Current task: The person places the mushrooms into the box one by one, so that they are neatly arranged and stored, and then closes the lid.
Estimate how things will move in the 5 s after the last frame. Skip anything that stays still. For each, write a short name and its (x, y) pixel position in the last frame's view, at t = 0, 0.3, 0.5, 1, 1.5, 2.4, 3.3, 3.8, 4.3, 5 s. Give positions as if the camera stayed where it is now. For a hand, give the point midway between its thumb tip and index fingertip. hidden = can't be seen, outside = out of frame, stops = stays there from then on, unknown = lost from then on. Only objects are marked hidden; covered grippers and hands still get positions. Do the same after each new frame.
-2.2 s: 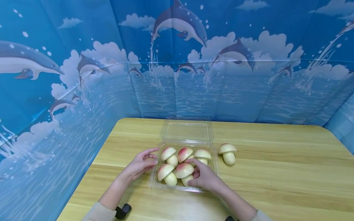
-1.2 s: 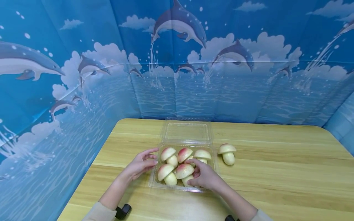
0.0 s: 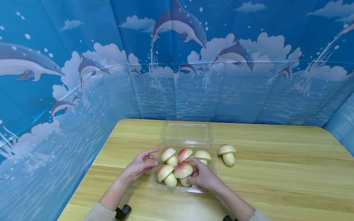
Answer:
right hand: (190, 172) (190, 172) (191, 172) (193, 173) (196, 170) (207, 162) (223, 157) (234, 157) (239, 156) (242, 155)

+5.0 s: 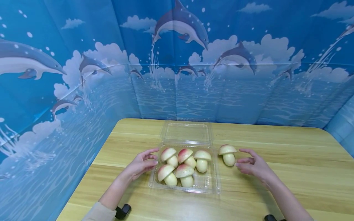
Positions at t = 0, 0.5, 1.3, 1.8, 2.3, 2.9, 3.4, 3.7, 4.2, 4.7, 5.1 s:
red-tipped cream toy mushroom: (228, 154) (228, 154) (228, 154) (227, 154) (227, 154) (230, 157) (229, 160) (229, 160) (226, 160) (220, 162) (214, 164)
right hand: (243, 156) (242, 154) (236, 153) (234, 153) (234, 153) (237, 155) (236, 158) (237, 158) (235, 159) (229, 161) (223, 163)

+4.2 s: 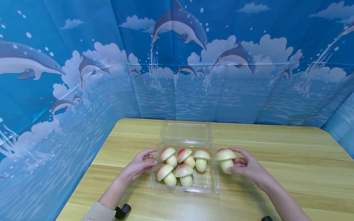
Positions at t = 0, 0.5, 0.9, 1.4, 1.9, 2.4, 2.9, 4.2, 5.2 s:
red-tipped cream toy mushroom: (225, 160) (219, 161) (213, 163) (207, 168) (202, 173) (202, 174) (202, 174) (202, 175) (201, 177)
right hand: (234, 159) (228, 160) (222, 162) (214, 167) (208, 172) (208, 173) (206, 171) (207, 174) (207, 176)

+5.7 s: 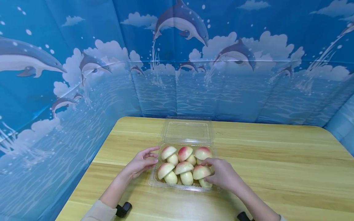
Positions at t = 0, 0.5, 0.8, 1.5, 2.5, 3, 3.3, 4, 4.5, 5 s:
right hand: (209, 173) (212, 171) (214, 166) (221, 154) (222, 140) (219, 140) (219, 139) (219, 141) stops

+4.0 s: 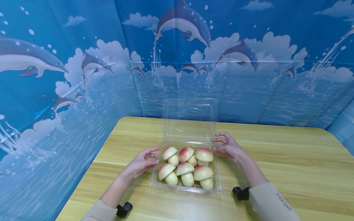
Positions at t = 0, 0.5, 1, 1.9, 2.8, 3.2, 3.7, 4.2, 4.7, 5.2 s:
clear plastic box with hinged lid: (187, 153) (187, 153) (187, 155) (188, 156) (187, 160) (187, 163) stops
right hand: (220, 142) (219, 142) (220, 145) (220, 145) (220, 146) (222, 147) (228, 147) (222, 143) (223, 147) (222, 149)

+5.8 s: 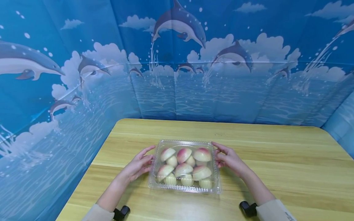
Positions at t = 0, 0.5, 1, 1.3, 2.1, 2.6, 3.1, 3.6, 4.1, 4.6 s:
left hand: (159, 151) (160, 155) (160, 157) (160, 157) (160, 161) (158, 165) (159, 166) stops
right hand: (219, 150) (220, 151) (220, 152) (220, 154) (222, 168) (223, 169) (222, 170) stops

